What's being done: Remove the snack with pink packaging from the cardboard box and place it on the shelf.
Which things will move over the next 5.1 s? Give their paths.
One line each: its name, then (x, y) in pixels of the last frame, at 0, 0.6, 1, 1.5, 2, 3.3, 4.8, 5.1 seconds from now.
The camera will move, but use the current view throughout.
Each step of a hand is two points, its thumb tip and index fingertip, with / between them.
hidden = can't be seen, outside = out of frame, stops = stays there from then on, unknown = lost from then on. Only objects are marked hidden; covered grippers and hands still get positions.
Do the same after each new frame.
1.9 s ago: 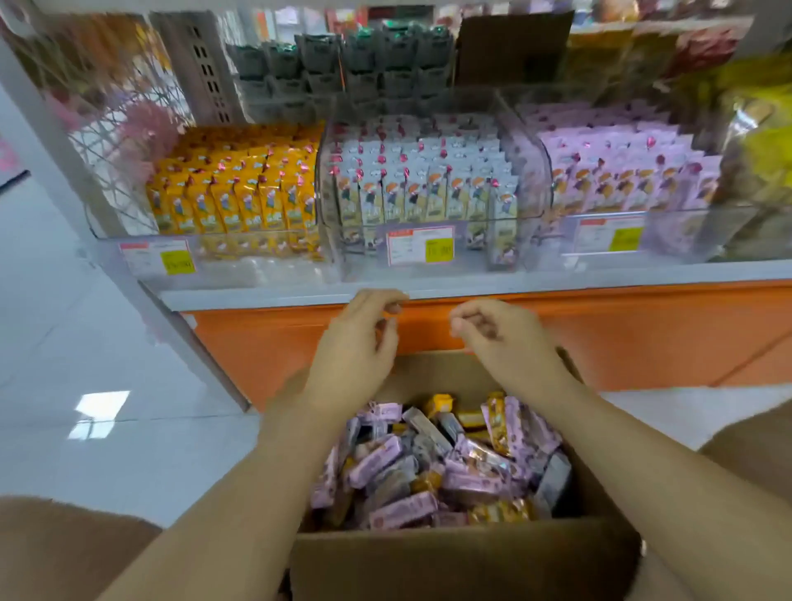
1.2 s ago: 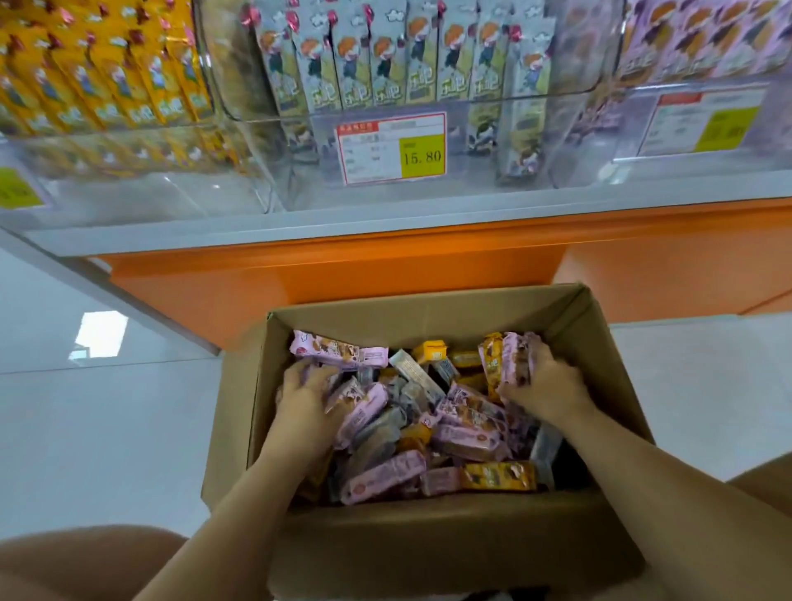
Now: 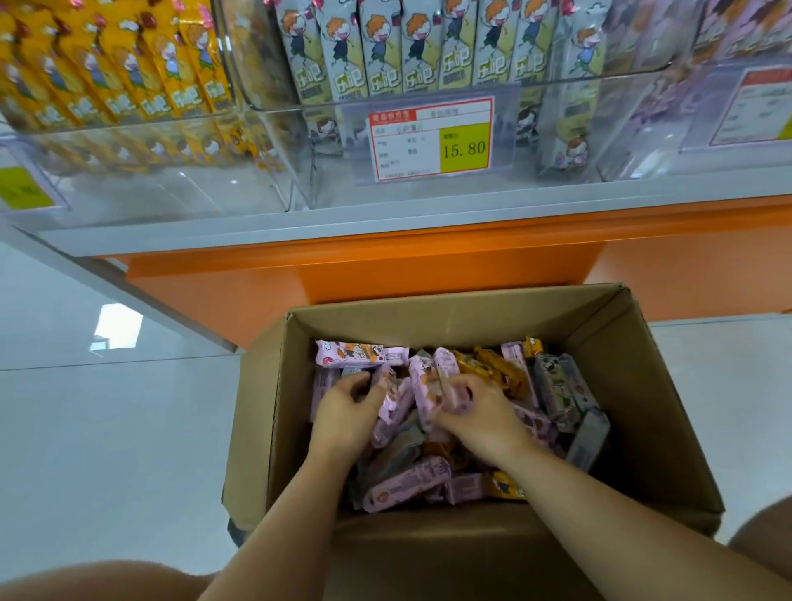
first bunch of pink snack packs: (415, 388) (402, 389) (395, 382) (387, 365) (382, 360) (408, 346) hidden hidden
left hand: (382, 380)/(367, 372) (376, 395)/(349, 388) (387, 389)/(350, 369) (387, 353)/(352, 332) (402, 373)/(372, 328) (417, 372)/(396, 319) unknown
right hand: (429, 409)/(442, 379) (422, 401)/(428, 370) (399, 425)/(410, 360) (384, 413)/(393, 351) (380, 393)/(398, 338) (414, 365)/(417, 320) unknown

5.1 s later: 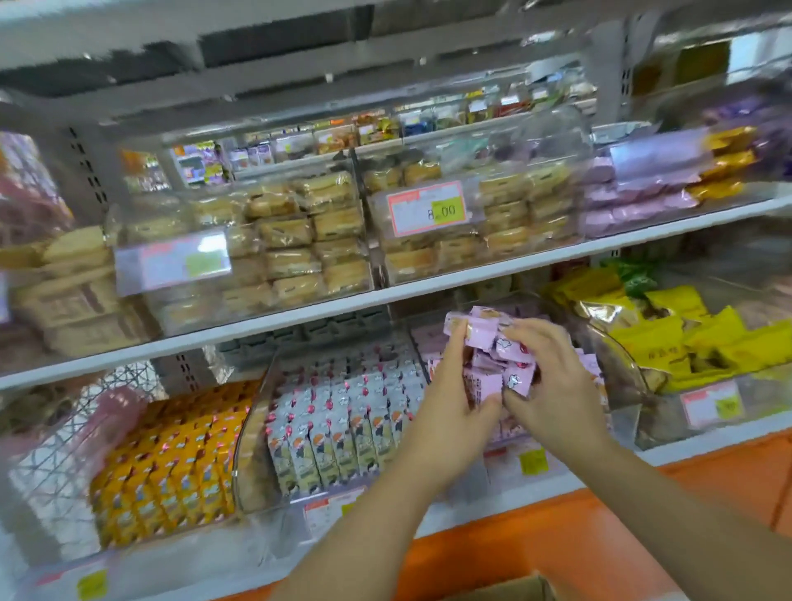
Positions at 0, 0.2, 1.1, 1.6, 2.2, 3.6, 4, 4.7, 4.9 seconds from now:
first bunch of pink snack packs: (491, 356) (496, 325) (506, 328) (544, 316) (544, 335) (526, 334) (523, 324) (510, 339) (503, 358)
left hand: (501, 388)/(473, 306) (499, 345)/(502, 290) (491, 345)/(504, 304) (527, 342)/(533, 316) (521, 338)/(531, 281) (506, 349)/(509, 332) (503, 342)/(504, 327) (460, 353)/(469, 344) (477, 373)/(483, 345)
right hand: (506, 387)/(507, 329) (499, 358)/(499, 305) (546, 328)/(536, 297) (558, 304)/(566, 272) (527, 334)/(531, 320) (528, 342)/(531, 318) (539, 317)/(545, 295) (529, 330)/(515, 300) (523, 352)/(503, 330)

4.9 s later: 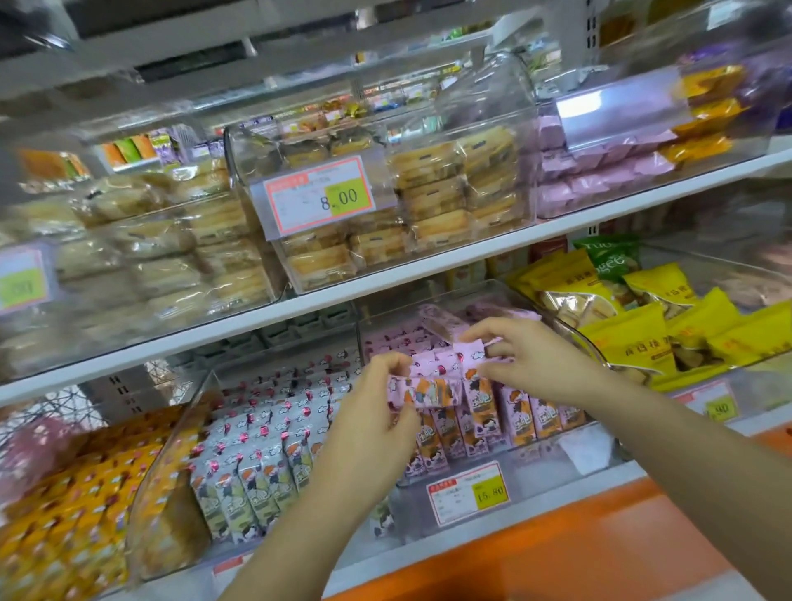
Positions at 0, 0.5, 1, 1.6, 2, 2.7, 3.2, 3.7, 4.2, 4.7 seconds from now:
first bunch of pink snack packs: (445, 375) (473, 373) (476, 320) (476, 316) (428, 348) (425, 419) (429, 427) (403, 473) hidden hidden
left hand: (414, 396)/(420, 361) (463, 412)/(468, 373) (459, 333)/(468, 313) (443, 343)/(436, 331) (383, 371)/(379, 359) (410, 400)/(412, 376) (414, 412)/(414, 389) (322, 572)/(331, 549) outside outside
right hand: (476, 363)/(452, 337) (483, 370)/(470, 351) (519, 341)/(487, 311) (515, 323)/(502, 296) (466, 312)/(457, 304) (433, 411)/(437, 377) (435, 415)/(425, 375) outside/(388, 581) outside outside

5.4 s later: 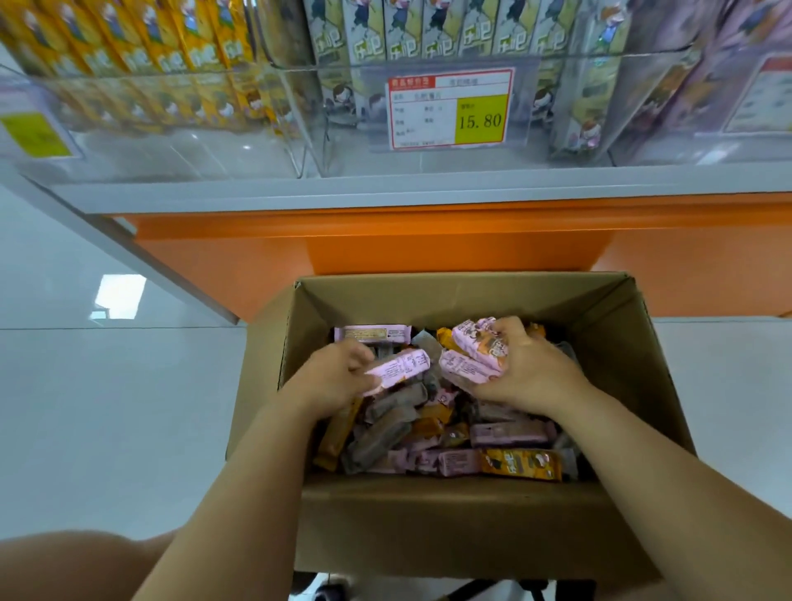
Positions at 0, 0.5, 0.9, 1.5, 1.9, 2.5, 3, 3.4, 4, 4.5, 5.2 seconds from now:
second bunch of pink snack packs: (470, 353) (439, 349) (432, 361) (434, 355) (440, 341) (517, 287) outside outside outside outside outside
left hand: (377, 378)/(373, 359) (389, 375)/(385, 368) (397, 369)/(403, 361) (412, 377)/(410, 349) (425, 353)/(411, 318) (491, 336)/(455, 209) outside outside outside outside outside
right hand: (463, 384)/(494, 326) (432, 372)/(477, 327) (423, 394)/(463, 329) (425, 385)/(446, 335) (429, 378)/(448, 331) (491, 363)/(552, 247) outside outside outside outside outside

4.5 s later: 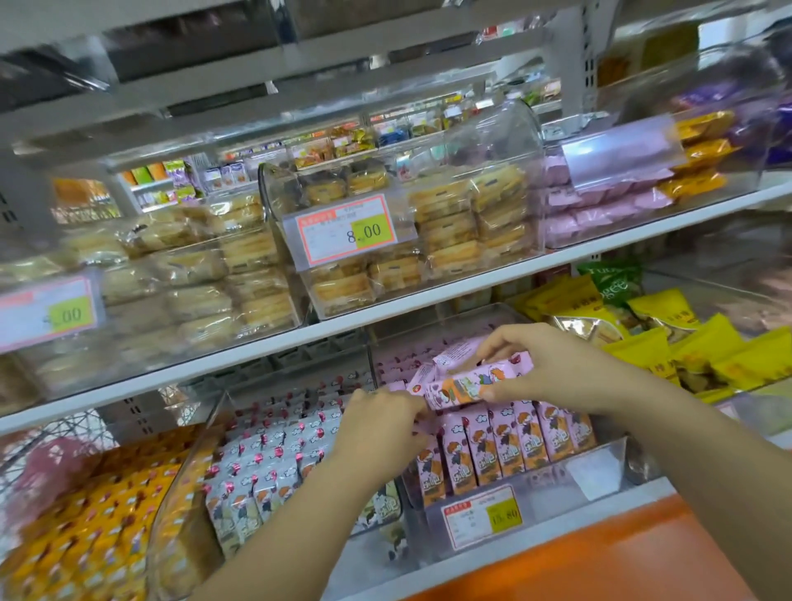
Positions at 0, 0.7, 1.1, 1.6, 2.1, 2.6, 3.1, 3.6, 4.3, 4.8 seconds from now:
second bunch of pink snack packs: (470, 378) (467, 428) (458, 431) (461, 419) (458, 417) (446, 435) (442, 394) (460, 348) (554, 380) (572, 422)
left hand: (432, 422)/(428, 408) (459, 433)/(451, 404) (445, 448)/(442, 419) (432, 455)/(429, 428) (435, 455)/(433, 418) (437, 455)/(433, 416) (430, 399)/(414, 367) (408, 377)/(407, 350) (506, 389)/(524, 370) (564, 428)/(554, 412)
right hand: (477, 390)/(474, 358) (482, 450)/(459, 409) (478, 449)/(443, 419) (471, 420)/(447, 380) (467, 407)/(432, 382) (457, 437)/(445, 417) (459, 377)/(438, 330) (491, 349)/(508, 334) (591, 358)/(598, 317) (591, 407)/(569, 380)

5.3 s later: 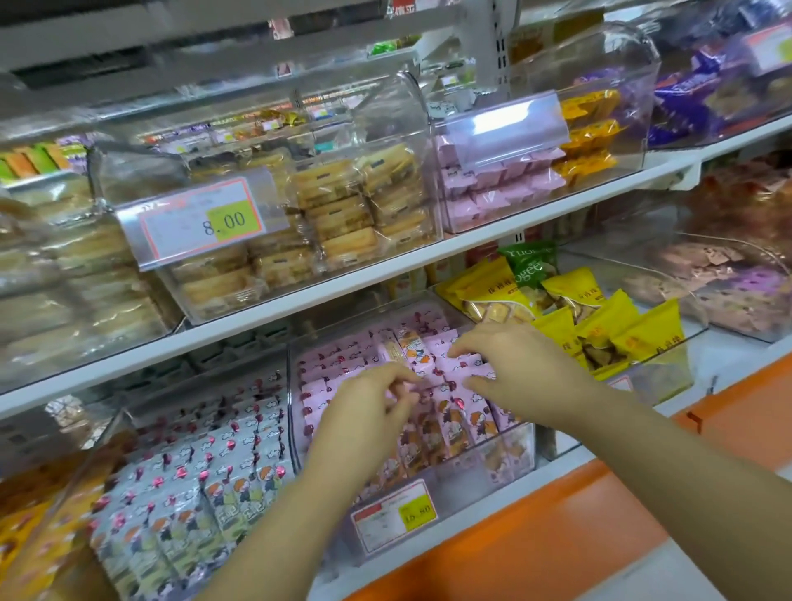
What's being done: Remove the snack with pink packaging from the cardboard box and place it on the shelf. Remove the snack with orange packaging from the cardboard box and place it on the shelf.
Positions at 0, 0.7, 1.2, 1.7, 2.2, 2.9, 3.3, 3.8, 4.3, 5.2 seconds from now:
second bunch of pink snack packs: (421, 357) (392, 360) (396, 385) (418, 411) (442, 410) (424, 435) (424, 435) hidden hidden hidden
left hand: (415, 391)/(428, 385) (359, 443)/(370, 439) (384, 389)/(385, 346) (407, 407)/(386, 371) (431, 428)/(417, 404) (391, 448)/(401, 410) outside outside outside outside
right hand: (455, 367)/(438, 338) (402, 380)/(384, 359) (400, 410)/(378, 374) (409, 391)/(433, 365) (452, 404)/(442, 374) (431, 461)/(418, 454) outside outside outside outside

